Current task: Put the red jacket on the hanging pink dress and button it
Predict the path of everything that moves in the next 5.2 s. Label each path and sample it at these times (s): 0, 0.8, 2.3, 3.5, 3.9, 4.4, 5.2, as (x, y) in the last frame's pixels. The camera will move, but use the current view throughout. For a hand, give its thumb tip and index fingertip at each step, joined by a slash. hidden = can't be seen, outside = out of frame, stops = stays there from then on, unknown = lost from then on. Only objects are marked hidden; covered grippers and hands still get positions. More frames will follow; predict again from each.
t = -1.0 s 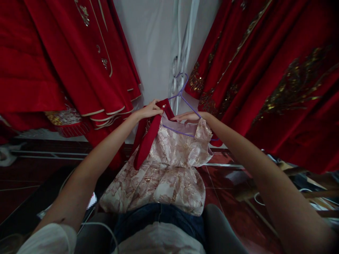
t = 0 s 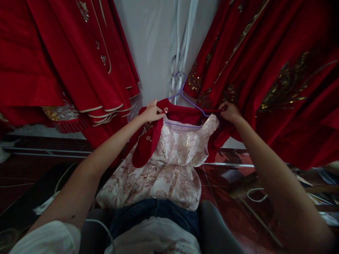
red jacket with flower buttons: (159, 123) (175, 124) (172, 128) (171, 130) (171, 130) (175, 133) (173, 135)
left hand: (164, 115)/(159, 117) (167, 117)/(164, 118) (172, 131)/(174, 127) (170, 140)/(169, 133) unknown
right hand: (223, 114)/(219, 110) (188, 130)/(186, 122) (179, 125)/(177, 122) (175, 145)/(179, 132) (191, 146)/(188, 146) (198, 145)/(196, 144) (180, 147)/(180, 143)

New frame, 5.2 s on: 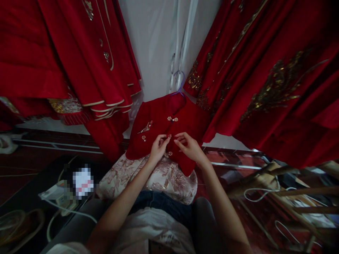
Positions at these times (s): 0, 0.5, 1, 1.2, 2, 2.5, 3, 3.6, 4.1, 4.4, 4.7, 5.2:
left hand: (170, 139)/(169, 137) (157, 128)/(158, 127) (155, 127)/(152, 124) (154, 126)/(154, 124) (155, 126)/(155, 124) (149, 132)/(152, 126) (144, 149)/(146, 140) (148, 142)/(147, 140) (149, 141)/(149, 138) (150, 143)/(150, 139) stops
right hand: (176, 141)/(176, 138) (167, 132)/(172, 132) (165, 125)/(169, 121) (158, 124)/(159, 121) (158, 124)/(158, 121) (163, 129)/(161, 127) (163, 148)/(165, 142) (160, 148)/(160, 142) (153, 139)/(152, 138) (153, 140)/(152, 140) stops

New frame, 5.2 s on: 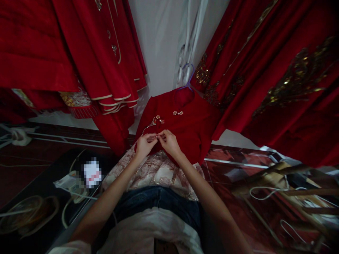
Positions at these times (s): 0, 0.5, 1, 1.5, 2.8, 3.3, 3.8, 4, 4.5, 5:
red jacket with flower buttons: (175, 123) (176, 124) (175, 127) (175, 127) (176, 130) (177, 128) (176, 130) (181, 110) (184, 109) (141, 132)
pink brocade dress: (158, 171) (158, 171) (158, 171) (158, 171) (158, 171) (158, 171) (158, 171) (158, 171) (158, 171) (169, 156)
left hand: (158, 139)/(157, 135) (156, 139)/(156, 137) (156, 140)/(158, 135) (158, 138)/(159, 136) (182, 114)/(181, 113) (182, 114)/(182, 115) (171, 111)/(172, 110) (170, 103)/(169, 96) (167, 100)/(162, 99) (159, 96)/(156, 103)
right hand: (160, 137)/(158, 137) (161, 137)/(161, 134) (184, 140)/(185, 133) (182, 141)/(182, 135) (186, 141)/(184, 140) (185, 141)/(183, 140) (179, 107)/(191, 107) (198, 109)/(207, 107) (214, 103)/(215, 112) (222, 109)/(220, 106)

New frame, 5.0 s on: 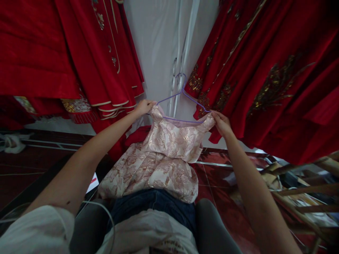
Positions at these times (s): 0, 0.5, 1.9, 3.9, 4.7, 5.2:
red jacket with flower buttons: (138, 135) (138, 135) (138, 135) hidden hidden (131, 118)
left hand: (155, 102)/(152, 108) (148, 118)/(144, 126) (177, 132)/(175, 132) unknown
right hand: (212, 114)/(210, 111) (212, 131)/(211, 132) (225, 118)/(222, 118) (201, 105)/(202, 109) stops

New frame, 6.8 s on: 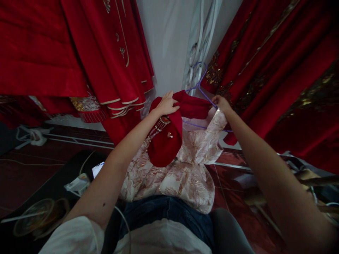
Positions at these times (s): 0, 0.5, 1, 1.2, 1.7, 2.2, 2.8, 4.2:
red jacket with flower buttons: (171, 127) (179, 120) (185, 122) (185, 125) (186, 116) (186, 129) stops
left hand: (178, 107)/(177, 107) (180, 110)/(178, 109) (183, 112)/(181, 111) (180, 111)/(178, 109) (172, 109)/(171, 104) (187, 123)/(189, 121) (187, 124)/(187, 121) (193, 125)/(194, 125)
right hand: (211, 100)/(212, 102) (265, 114)/(255, 107) (238, 123)/(233, 117) (198, 125)/(197, 123) (207, 124)/(208, 120) (193, 124)/(194, 119) (196, 122)/(193, 118) (197, 123)/(197, 118)

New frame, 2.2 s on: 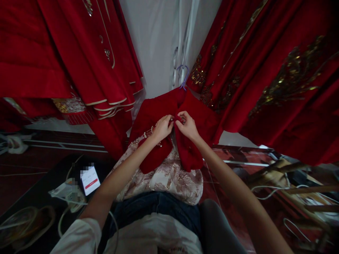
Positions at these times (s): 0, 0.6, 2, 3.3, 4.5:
left hand: (172, 121)/(175, 119) (172, 122)/(172, 119) (178, 122)/(178, 122) (159, 130)/(157, 125) (158, 127)/(159, 124)
right hand: (178, 121)/(179, 117) (180, 120)/(177, 116) (180, 121)/(181, 116) (172, 139)/(171, 132) (162, 125)/(160, 124)

